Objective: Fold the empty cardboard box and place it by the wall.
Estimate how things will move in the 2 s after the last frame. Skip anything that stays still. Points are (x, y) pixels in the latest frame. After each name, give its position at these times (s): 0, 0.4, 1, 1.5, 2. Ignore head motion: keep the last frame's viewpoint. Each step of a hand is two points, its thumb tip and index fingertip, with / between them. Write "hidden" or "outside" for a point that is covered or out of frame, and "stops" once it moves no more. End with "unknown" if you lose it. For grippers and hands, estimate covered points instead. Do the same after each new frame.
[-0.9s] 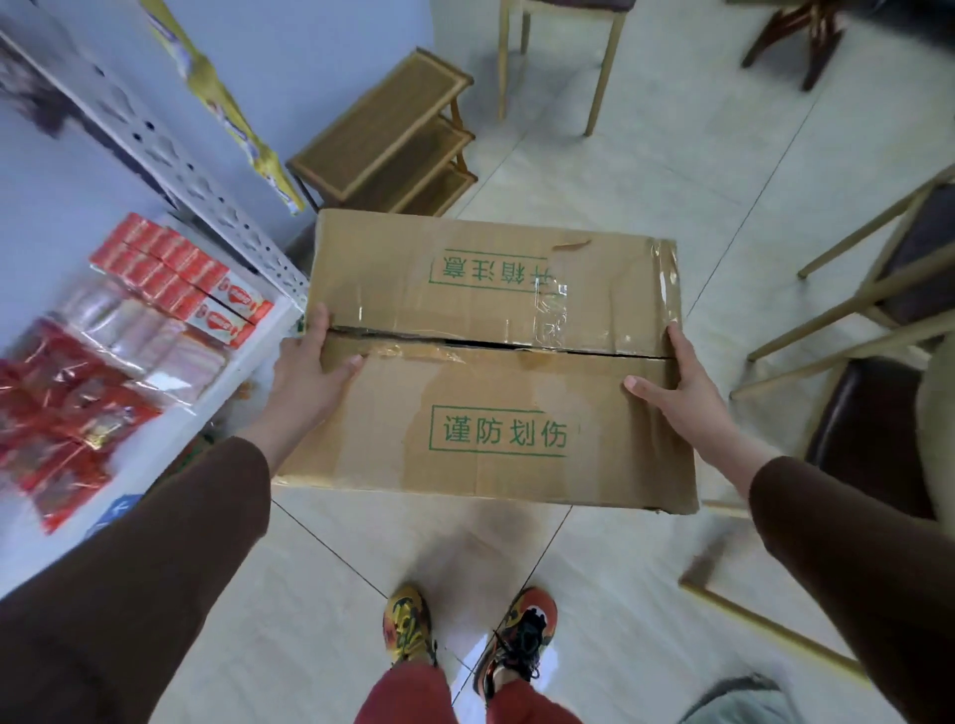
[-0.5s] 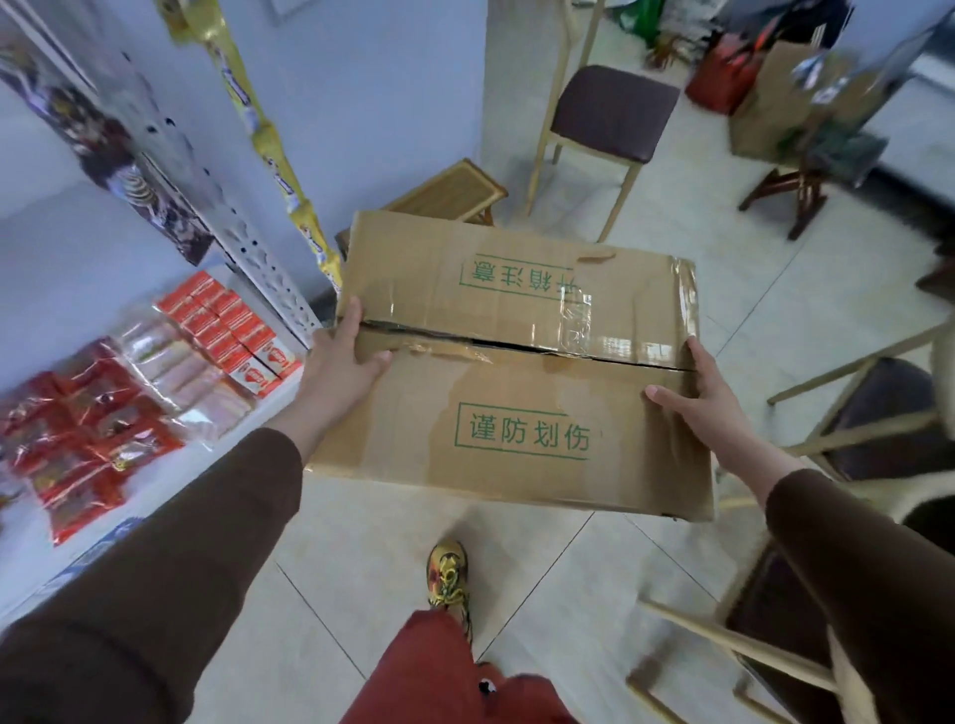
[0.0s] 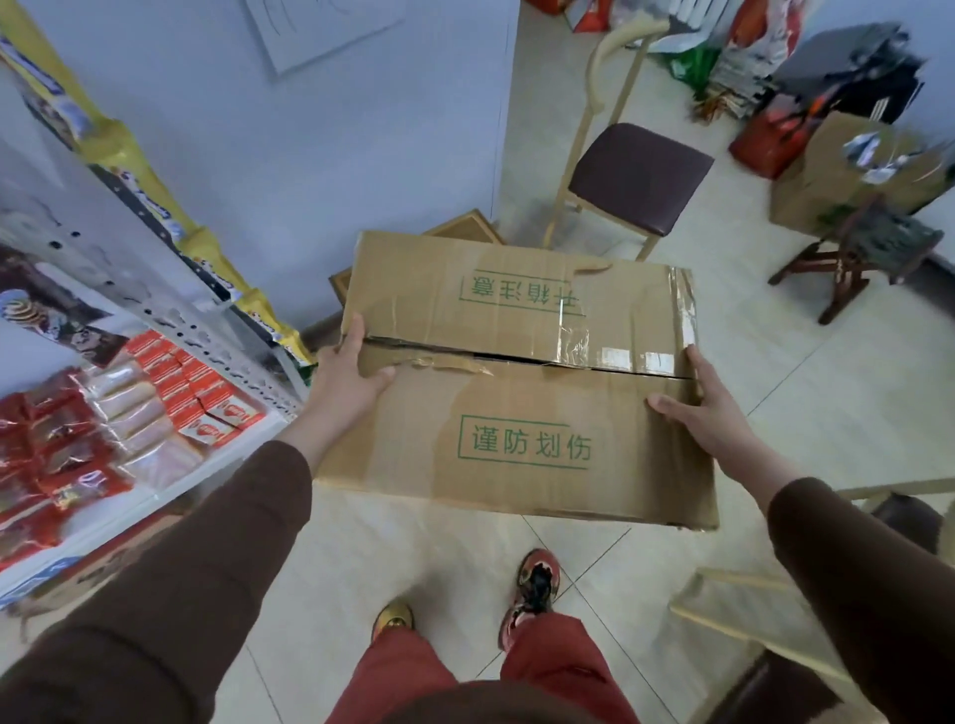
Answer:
brown cardboard box with green print: (519, 373) (514, 289) (463, 214) (429, 188) (410, 174)
left hand: (395, 365)/(355, 314) (399, 321)/(353, 285) (368, 264)/(327, 235) (356, 245)/(320, 221) (340, 228)/(307, 203)
right hand: (649, 396)/(688, 347) (627, 265)/(645, 222) (555, 175)/(555, 141) (500, 149)/(491, 121) (479, 140)/(471, 108)

